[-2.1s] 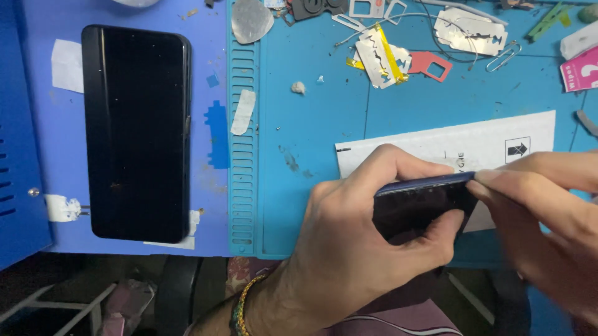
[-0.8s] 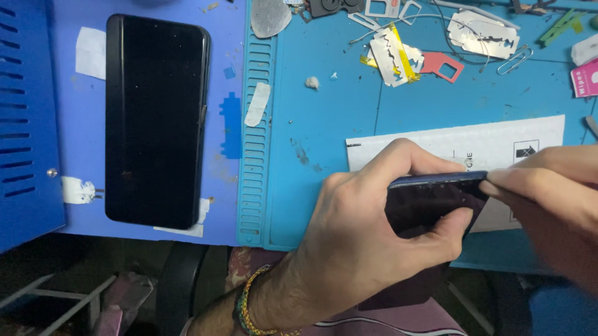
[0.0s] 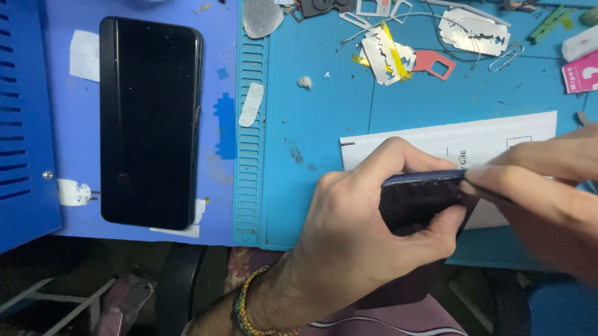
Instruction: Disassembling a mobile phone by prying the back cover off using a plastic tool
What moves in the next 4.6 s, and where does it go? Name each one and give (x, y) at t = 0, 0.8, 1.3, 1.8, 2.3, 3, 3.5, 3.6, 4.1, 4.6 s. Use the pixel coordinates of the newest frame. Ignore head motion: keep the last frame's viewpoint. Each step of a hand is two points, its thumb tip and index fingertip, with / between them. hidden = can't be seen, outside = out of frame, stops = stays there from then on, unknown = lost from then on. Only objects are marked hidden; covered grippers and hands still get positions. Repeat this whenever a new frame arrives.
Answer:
black plastic pry tool: (490, 192) (488, 192) (514, 191) (520, 189) (510, 191) (513, 191) (518, 191) (504, 190) (494, 193) (490, 193)
right hand: (482, 193)/(470, 172) (510, 177)/(474, 170) (500, 184)/(496, 175) (503, 185)/(504, 173) (492, 188)/(488, 180) (497, 188)/(492, 178) (505, 186)/(493, 177) (493, 185)/(482, 178) (476, 186)/(471, 179) (477, 200)/(456, 166)

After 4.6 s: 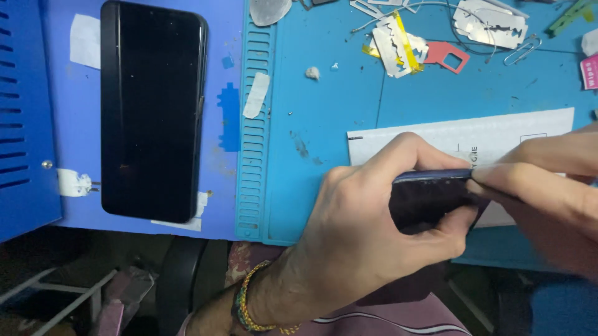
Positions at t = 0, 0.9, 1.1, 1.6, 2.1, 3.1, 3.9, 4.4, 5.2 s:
blue-edged smartphone: (428, 224) (433, 224) (432, 225) (431, 224) (428, 223) (437, 223) (437, 226) (441, 226) (443, 229)
black plastic pry tool: (497, 191) (524, 188) (505, 192) (490, 194) (480, 194) (519, 188) (543, 201) (545, 208) (549, 209)
left hand: (464, 211)/(458, 176) (463, 211)/(457, 175) (468, 212)/(462, 177) (470, 213)/(460, 180) (467, 210)/(454, 178) (471, 214)/(469, 178) (473, 208)/(463, 173) (477, 208)/(466, 175) (483, 211)/(470, 175)
right hand: (483, 199)/(463, 164) (513, 185)/(501, 172) (497, 185)/(476, 177) (485, 184)/(458, 180) (478, 190)/(459, 170) (500, 187)/(496, 182) (514, 178)/(504, 189) (514, 180)/(515, 189) (517, 174)/(521, 180)

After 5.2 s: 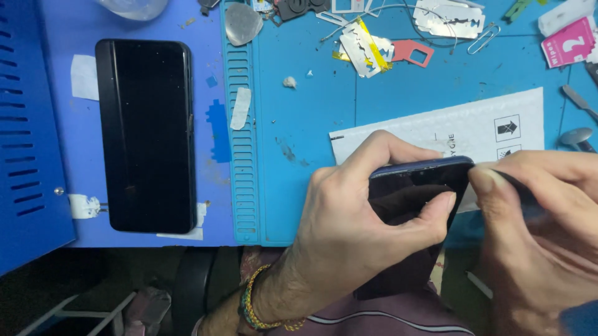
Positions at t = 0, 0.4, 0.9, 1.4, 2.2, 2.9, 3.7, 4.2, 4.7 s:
black plastic pry tool: (518, 189) (506, 181) (504, 176) (501, 181) (504, 177) (506, 175) (494, 183) (465, 190) (484, 190)
left hand: (445, 197)/(430, 165) (440, 196)/(425, 164) (438, 196)/(425, 165) (437, 205)/(423, 171) (445, 200)/(431, 169) (441, 205)/(421, 168) (436, 208)/(417, 166) (432, 214)/(417, 166) (438, 208)/(421, 169)
right hand: (486, 160)/(490, 165) (469, 155)/(472, 158) (481, 165)/(475, 175) (472, 168)/(465, 178) (516, 165)/(498, 173) (494, 172)/(489, 165) (478, 182)/(471, 170) (452, 191)/(448, 167) (575, 182)/(581, 153)

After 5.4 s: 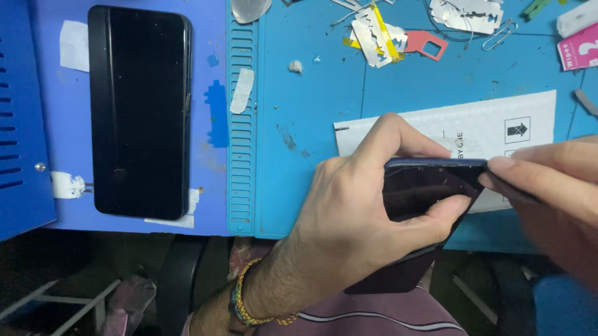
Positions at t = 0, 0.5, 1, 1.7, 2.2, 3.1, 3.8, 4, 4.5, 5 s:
blue-edged smartphone: (422, 216) (420, 213) (422, 215) (404, 214) (402, 215) (405, 219) (432, 223) (464, 244) (466, 199) (460, 187)
black plastic pry tool: (514, 189) (516, 183) (497, 185) (467, 188) (446, 186) (462, 190) (564, 172) outside (578, 159) (541, 141)
left hand: (460, 202)/(435, 159) (456, 203)/(432, 159) (455, 204)/(437, 156) (439, 207)/(422, 159) (431, 208)/(415, 163) (436, 208)/(416, 163) (484, 215)/(425, 104) (551, 249)/(490, 120) (525, 190)/(449, 153) (514, 176)/(461, 143)
right hand: (498, 184)/(498, 165) (517, 195)/(493, 167) unknown

